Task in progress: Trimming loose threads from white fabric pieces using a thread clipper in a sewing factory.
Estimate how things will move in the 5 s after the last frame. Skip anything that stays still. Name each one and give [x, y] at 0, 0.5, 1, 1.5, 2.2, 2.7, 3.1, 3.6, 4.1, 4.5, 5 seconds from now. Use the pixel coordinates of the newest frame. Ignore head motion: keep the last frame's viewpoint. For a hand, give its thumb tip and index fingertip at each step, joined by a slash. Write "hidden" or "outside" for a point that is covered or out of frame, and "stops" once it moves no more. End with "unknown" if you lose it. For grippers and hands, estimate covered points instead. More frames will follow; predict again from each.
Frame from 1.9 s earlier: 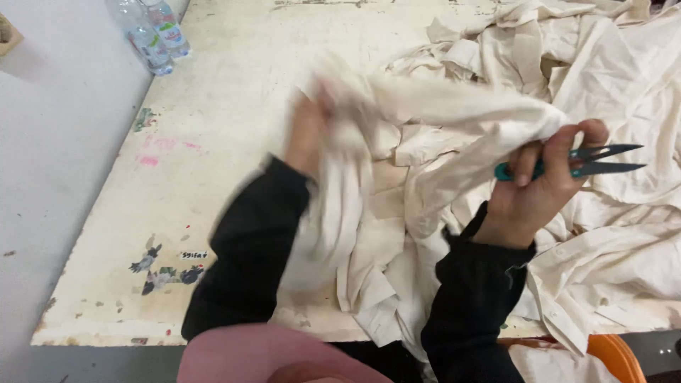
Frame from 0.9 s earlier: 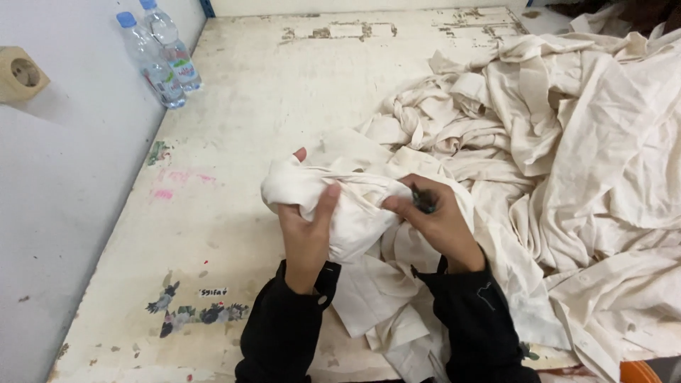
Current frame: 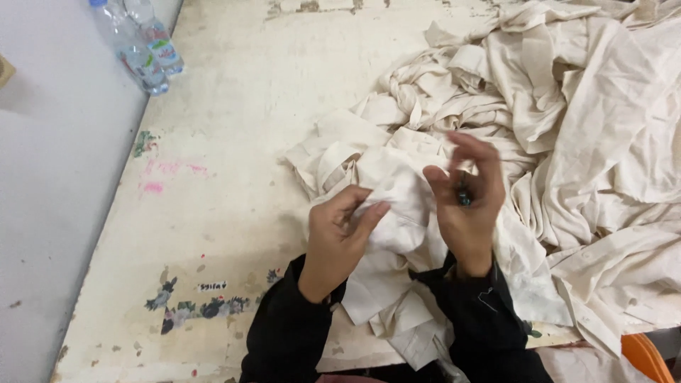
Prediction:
teal-handled thread clipper: [464, 195] [424, 205] [419, 208] [404, 209] [401, 210] [447, 194] [407, 254] [425, 196] [424, 208] [450, 185] [414, 203]
white fabric garment: [388, 218] [393, 223] [394, 231] [393, 232] [390, 233] [393, 230] [400, 195] [375, 217] [368, 204] [385, 205] [389, 195]
left hand: [392, 204]/[391, 209] [386, 212]/[394, 198] [378, 206]/[389, 204] [384, 204]/[396, 208] [378, 207]/[392, 211] [386, 221]/[389, 225] [388, 190]/[409, 221] [387, 213]/[372, 169] [374, 211]/[351, 173] [359, 193]/[354, 166] [361, 217]/[380, 219]
right hand: [428, 160]/[455, 130] [406, 203]/[408, 184] [409, 206]/[405, 192] [399, 209]/[397, 200] [397, 208]/[394, 201] [409, 189]/[407, 194] [392, 264]/[385, 235] [381, 200]/[392, 190] [382, 209]/[407, 212] [410, 187]/[431, 183] [391, 211]/[409, 182]

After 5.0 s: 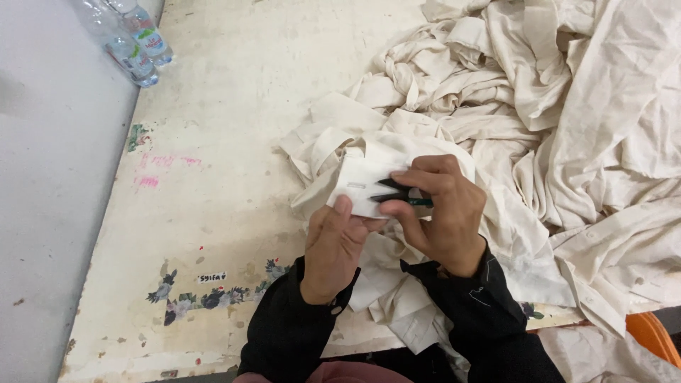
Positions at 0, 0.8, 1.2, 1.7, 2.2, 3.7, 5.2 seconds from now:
teal-handled thread clipper: [404, 194] [396, 200] [394, 203] [439, 220] [455, 203] [417, 217] [444, 160]
white fabric garment: [378, 186] [384, 181] [390, 179] [393, 181] [394, 202] [390, 190] [362, 192]
left hand: [349, 210]/[369, 212] [360, 211]/[381, 216] [371, 207]/[392, 224] [378, 201]/[400, 204] [366, 204]/[388, 188] [354, 226]/[395, 188] [301, 164]/[337, 144]
right hand: [380, 203]/[399, 172] [376, 203]/[387, 183] [376, 207]/[389, 187] [397, 196]/[393, 191] [426, 214]/[445, 175] [379, 201]/[391, 183] [446, 133]/[410, 130]

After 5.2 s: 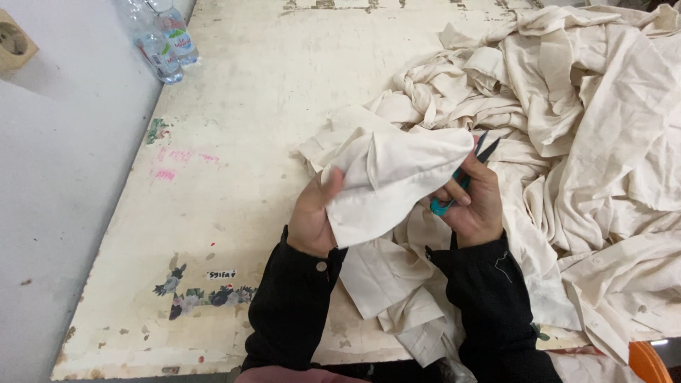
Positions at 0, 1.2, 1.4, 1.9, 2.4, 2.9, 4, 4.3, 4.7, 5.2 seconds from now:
teal-handled thread clipper: [464, 173] [474, 175] [440, 232] [420, 242] [417, 186] [475, 177] [463, 220] [454, 216] [450, 218] [431, 199]
white fabric garment: [388, 197] [381, 194] [391, 187] [396, 188] [368, 167] [386, 187] [389, 179] [390, 184] [382, 180] [374, 177]
left hand: [339, 165]/[373, 149] [376, 201]/[369, 150] [398, 214]/[401, 161] [374, 178]/[394, 160] [351, 178]/[361, 148] [356, 161]/[353, 155] [390, 207]/[409, 182] [403, 216]/[423, 202] [382, 206]/[395, 200] [374, 185]/[389, 176]
right hand: [468, 148]/[434, 144] [457, 142]/[479, 127] [402, 228]/[408, 200] [381, 229]/[389, 233] [433, 148]/[401, 152] [447, 172]/[439, 143] [417, 209]/[427, 191] [411, 188]/[415, 194] [408, 202]/[410, 212] [411, 207]/[427, 186]

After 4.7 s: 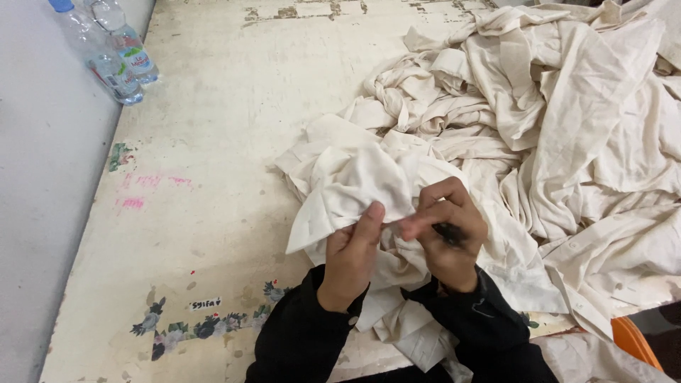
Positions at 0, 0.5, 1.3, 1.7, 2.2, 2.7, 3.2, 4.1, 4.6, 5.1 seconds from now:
teal-handled thread clipper: [448, 233] [426, 215] [431, 223] [481, 204] [456, 170] [448, 192] [495, 165] [419, 177] [433, 188] [414, 196]
white fabric garment: [372, 197] [365, 197] [370, 200] [392, 227] [385, 213] [384, 216] [414, 209] [375, 214] [386, 217] [383, 227]
left hand: [373, 223]/[387, 216] [367, 205]/[380, 194] [371, 220]/[382, 214] [384, 220]/[376, 249] [373, 231]/[351, 218] [332, 193]/[353, 160] [412, 212]/[406, 187] [344, 183]/[335, 178] [373, 189]/[378, 194] [374, 192]/[370, 189]
right hand: [403, 220]/[405, 230] [406, 225]/[421, 202] [419, 228]/[428, 213] [450, 173]/[450, 198] [424, 169]/[416, 167] [410, 202]/[403, 179] [491, 150]/[452, 132] [399, 172]/[392, 160] [398, 164]/[404, 163] [377, 185]/[384, 180]

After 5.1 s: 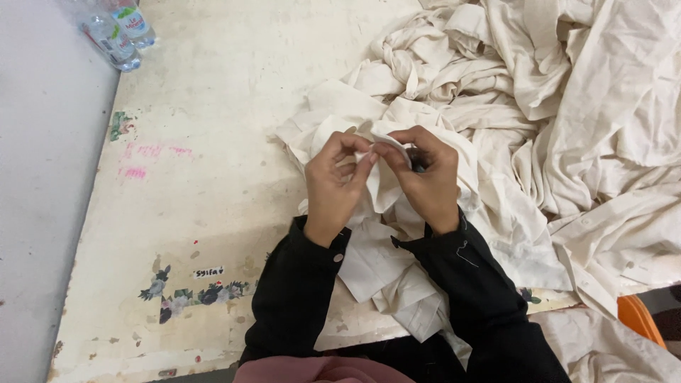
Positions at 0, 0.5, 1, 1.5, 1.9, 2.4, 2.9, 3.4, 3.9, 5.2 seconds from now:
teal-handled thread clipper: [415, 159] [417, 166] [413, 178] [367, 246] [431, 193] [587, 155] [479, 175] [417, 209] [403, 178] [396, 222]
white fabric garment: [381, 191] [386, 194] [406, 215] [416, 199] [363, 239] [390, 205] [348, 197] [340, 184] [334, 186] [333, 177]
left hand: [372, 154]/[368, 151] [370, 155]/[356, 168] [374, 179]/[368, 176] [337, 235]/[321, 239] [271, 243]/[178, 247] [287, 213]/[281, 204] [336, 292]/[293, 214] [292, 212]/[290, 201] [384, 208]/[388, 224] [346, 205]/[342, 187]
right hand: [376, 147]/[383, 141] [376, 161]/[378, 150] [375, 187]/[378, 175] [342, 252]/[344, 233] [403, 190]/[405, 173] [566, 118]/[583, 118] [453, 179]/[454, 176] [402, 217]/[407, 197] [380, 188]/[376, 161] [373, 213]/[376, 223]

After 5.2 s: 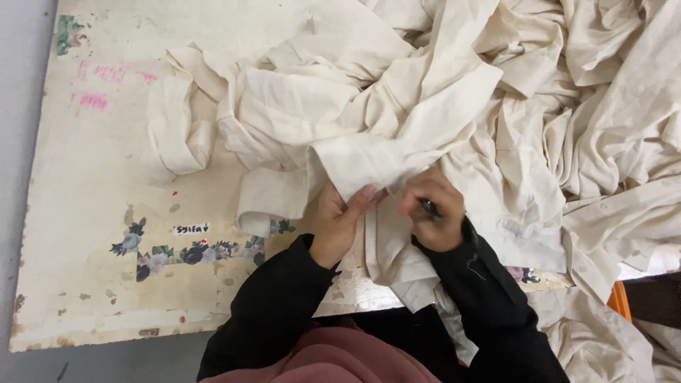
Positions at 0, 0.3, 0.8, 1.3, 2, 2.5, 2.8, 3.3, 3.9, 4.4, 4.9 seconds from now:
teal-handled thread clipper: [428, 207] [422, 177] [401, 181] [420, 204] [406, 183] [409, 184] [408, 185] [405, 184] [411, 210] [441, 178] [480, 128]
white fabric garment: [356, 144] [355, 132] [355, 136] [357, 143] [356, 140] [357, 139] [357, 140] [352, 139] [356, 143] [364, 145] [361, 114]
left hand: [371, 181]/[366, 157] [365, 177]/[370, 156] [370, 180]/[374, 159] [376, 177]/[378, 167] [365, 171]/[372, 165] [363, 171]/[370, 161] [364, 174]/[370, 164] [360, 172]/[370, 165] [373, 191]/[382, 171] [375, 189]/[375, 160] [364, 137]/[350, 97]
right hand: [402, 194]/[402, 204] [407, 185]/[421, 160] [400, 182]/[397, 171] [393, 186]/[394, 189] [403, 187]/[405, 174] [406, 189]/[409, 175] [403, 187]/[405, 182] [398, 188]/[403, 176] [406, 214]/[394, 192] [411, 169]/[416, 174] [438, 139]/[484, 88]

